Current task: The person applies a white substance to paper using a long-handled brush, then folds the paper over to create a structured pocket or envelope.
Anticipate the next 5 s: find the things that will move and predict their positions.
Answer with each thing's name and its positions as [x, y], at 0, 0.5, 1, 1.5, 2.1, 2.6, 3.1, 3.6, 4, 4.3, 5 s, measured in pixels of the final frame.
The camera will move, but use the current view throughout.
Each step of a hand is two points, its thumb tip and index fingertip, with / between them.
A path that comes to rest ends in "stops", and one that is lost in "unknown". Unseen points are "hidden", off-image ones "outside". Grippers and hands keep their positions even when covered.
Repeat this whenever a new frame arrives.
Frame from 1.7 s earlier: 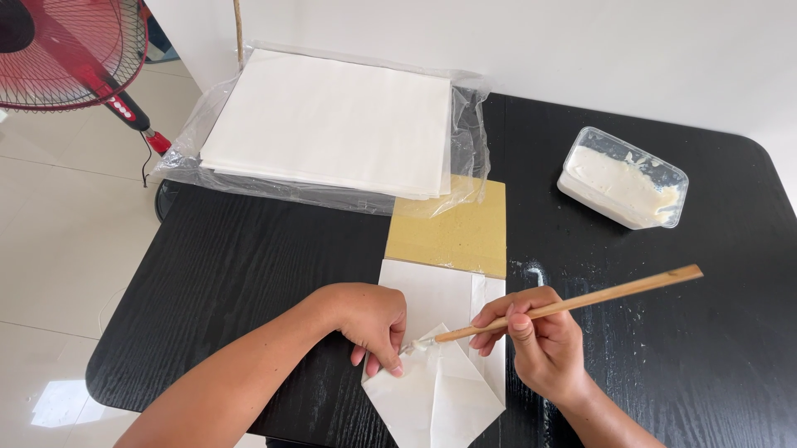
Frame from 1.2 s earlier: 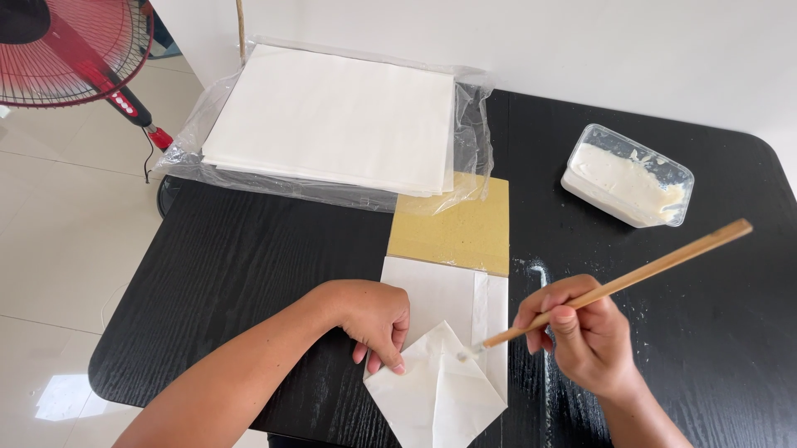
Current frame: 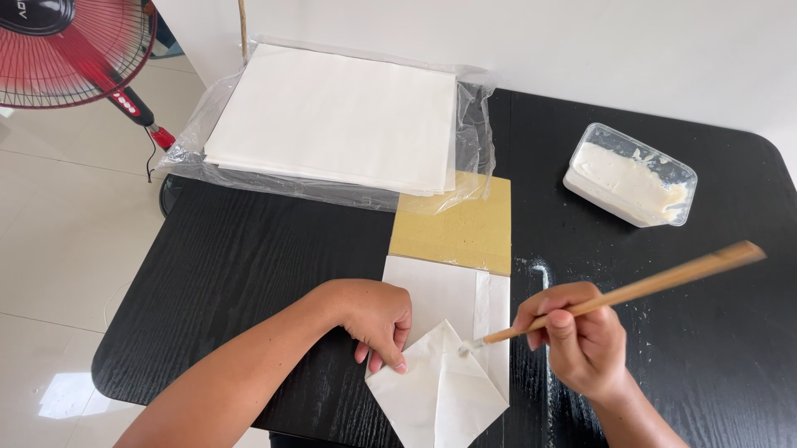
long wooden-handled brush: [610, 299] [604, 303] [599, 299] [605, 291] [625, 302] [624, 307] [626, 306] [632, 309] [622, 304] [633, 298] [645, 304]
right hand: [558, 314]/[544, 314] [551, 311]/[541, 310] [548, 310]/[539, 307] [585, 292]/[560, 290] [552, 302]/[545, 293] [554, 305]/[554, 296] [558, 307]/[555, 292] [560, 307]/[555, 299] [548, 316]/[534, 311] [560, 317]/[546, 314] [562, 310]/[550, 305]

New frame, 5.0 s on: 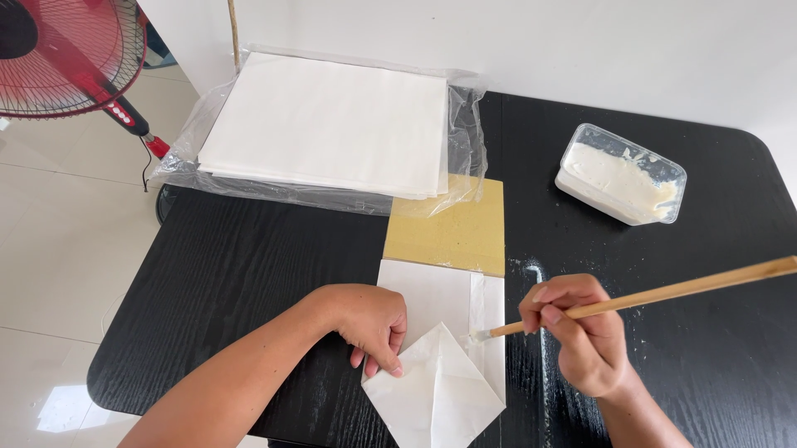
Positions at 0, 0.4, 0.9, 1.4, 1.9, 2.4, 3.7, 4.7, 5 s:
long wooden-handled brush: [633, 300] [602, 305] [584, 307] [592, 307] [619, 304] [620, 300] [610, 304] [601, 306] [665, 260]
right hand: [553, 307]/[540, 303] [532, 316]/[515, 305] [521, 320]/[504, 311] [528, 323]/[511, 313] [550, 316]/[534, 300] [555, 312]/[539, 297] [538, 311]/[517, 300] [532, 314]/[513, 301] [661, 253]/[645, 241]

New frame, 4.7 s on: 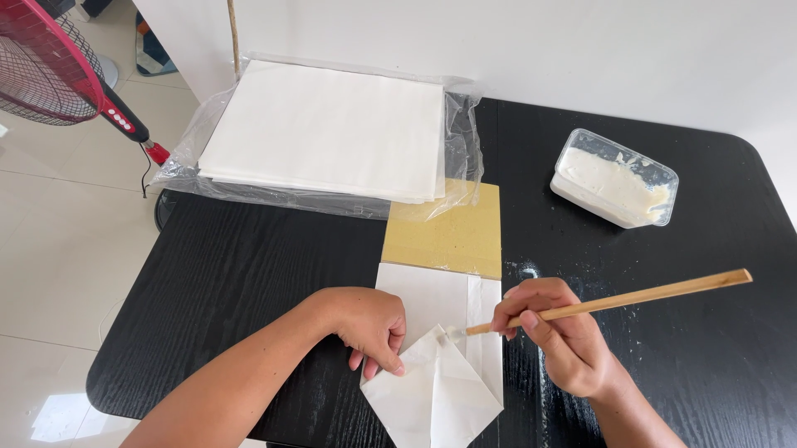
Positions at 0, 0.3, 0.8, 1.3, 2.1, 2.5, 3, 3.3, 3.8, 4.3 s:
long wooden-handled brush: [595, 305] [657, 260] [744, 239] [660, 265] stops
folded white paper bag: [436, 355] [436, 355] [432, 355] [434, 355] [435, 363] stops
left hand: [399, 373]/[378, 367] [399, 374]/[378, 366] [394, 372]/[374, 364] [398, 366]/[378, 357] [403, 377]/[397, 360] [405, 372]/[406, 356] [407, 394]/[433, 366] [405, 399]/[434, 389] outside/[443, 402] outside/[449, 408]
right hand: [529, 315]/[510, 302] [654, 254]/[638, 243] [701, 210]/[694, 207] [628, 238]/[671, 213] [465, 391]/[466, 347] [461, 383]/[453, 352] [460, 395]/[443, 379] [464, 402]/[444, 386] [472, 414]/[441, 411] [458, 435]/[439, 413]

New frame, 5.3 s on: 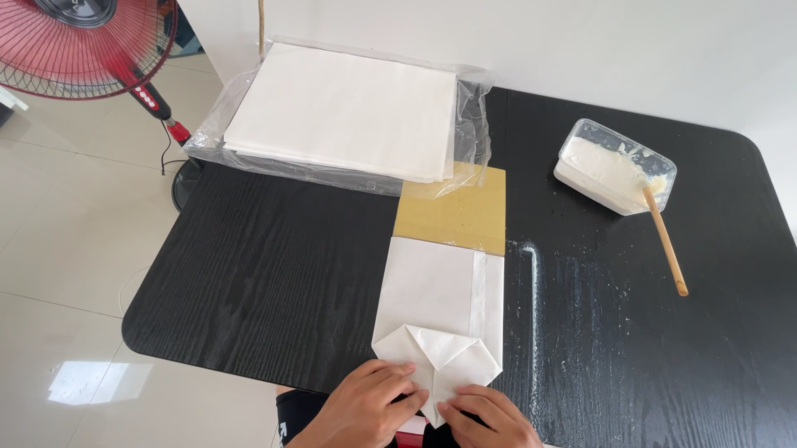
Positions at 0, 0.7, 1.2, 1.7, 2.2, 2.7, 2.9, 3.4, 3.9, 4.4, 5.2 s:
long wooden-handled brush: [661, 235] [661, 235] [661, 235] [661, 235] [661, 235] [661, 235] [661, 235] [661, 235] [661, 235] [745, 223] [679, 282]
folded white paper bag: [441, 322] [441, 324] [440, 322] [433, 332] [442, 318] [444, 316] [442, 314] [440, 316] [434, 325] [432, 336] [454, 334]
left hand: [414, 402]/[423, 394] [434, 367]/[418, 371] [438, 372]/[446, 354] [435, 426]/[445, 412] [420, 406]/[439, 391] [419, 409]/[426, 405] [423, 384]/[424, 390] [429, 359]/[418, 367] [435, 398]/[416, 374] [419, 417]/[423, 355] [442, 402]/[442, 364]
right hand: [450, 412]/[441, 407] [442, 364]/[459, 373] [507, 340]/[517, 341] [617, 274]/[676, 253] [461, 417]/[469, 377] [442, 412]/[435, 405] [445, 396]/[444, 385] [440, 358]/[455, 372] [594, 306]/[631, 301] [723, 210]/[711, 214] [738, 263]/[686, 274]

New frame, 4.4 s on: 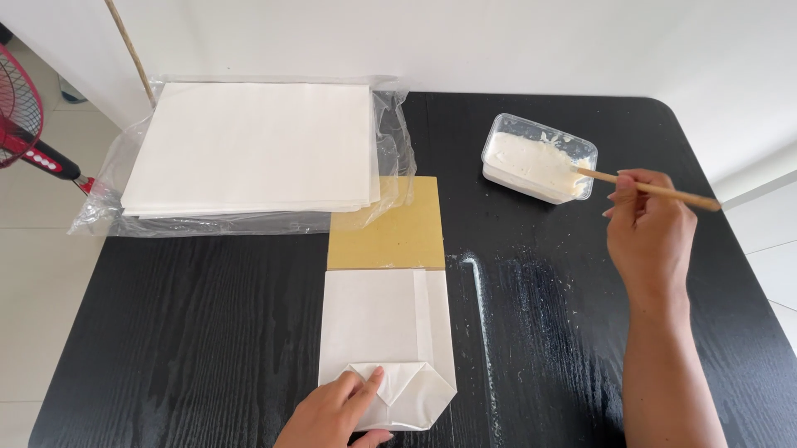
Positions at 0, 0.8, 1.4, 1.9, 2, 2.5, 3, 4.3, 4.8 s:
long wooden-handled brush: [645, 188] [585, 265] [521, 435] outside outside outside outside [552, 431] outside
left hand: [386, 434]/[381, 370] [395, 421]/[390, 382] outside/[389, 368] outside/[388, 366] outside/[389, 366] [402, 447]/[388, 363] stops
right hand: [627, 178]/[618, 182] [640, 232]/[597, 250] [566, 428]/[525, 417] outside/[462, 434] [503, 444]/[460, 435] [506, 447]/outside outside [516, 406]/[503, 409] outside

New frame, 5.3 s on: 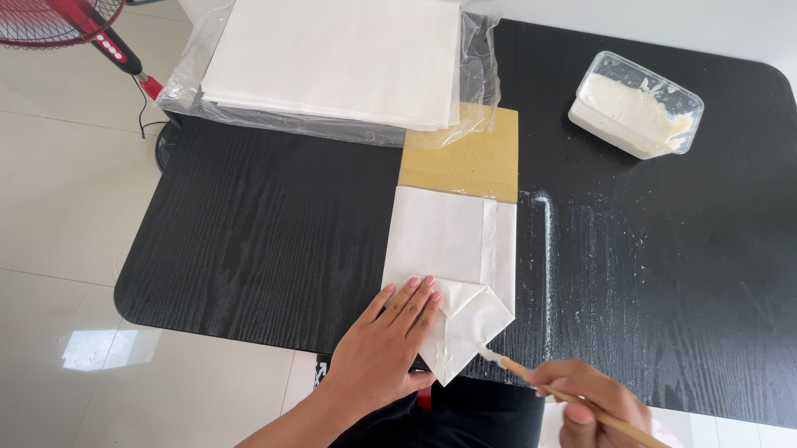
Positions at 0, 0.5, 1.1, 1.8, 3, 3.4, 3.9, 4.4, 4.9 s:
long wooden-handled brush: [583, 404] [590, 410] [614, 409] [621, 390] [611, 374] [602, 358] [615, 359] [626, 362] [648, 373]
left hand: [433, 376]/[438, 294] [434, 375]/[438, 295] [438, 377]/[437, 294] [422, 368]/[415, 296] stops
right hand: [574, 403]/[556, 382] [600, 421]/[584, 406] [608, 400]/[574, 392] [549, 372]/[530, 366] [547, 366]/[524, 362] [528, 359]/[515, 361] [552, 349]/[535, 359] [557, 348]/[539, 359] [612, 358]/[592, 367]

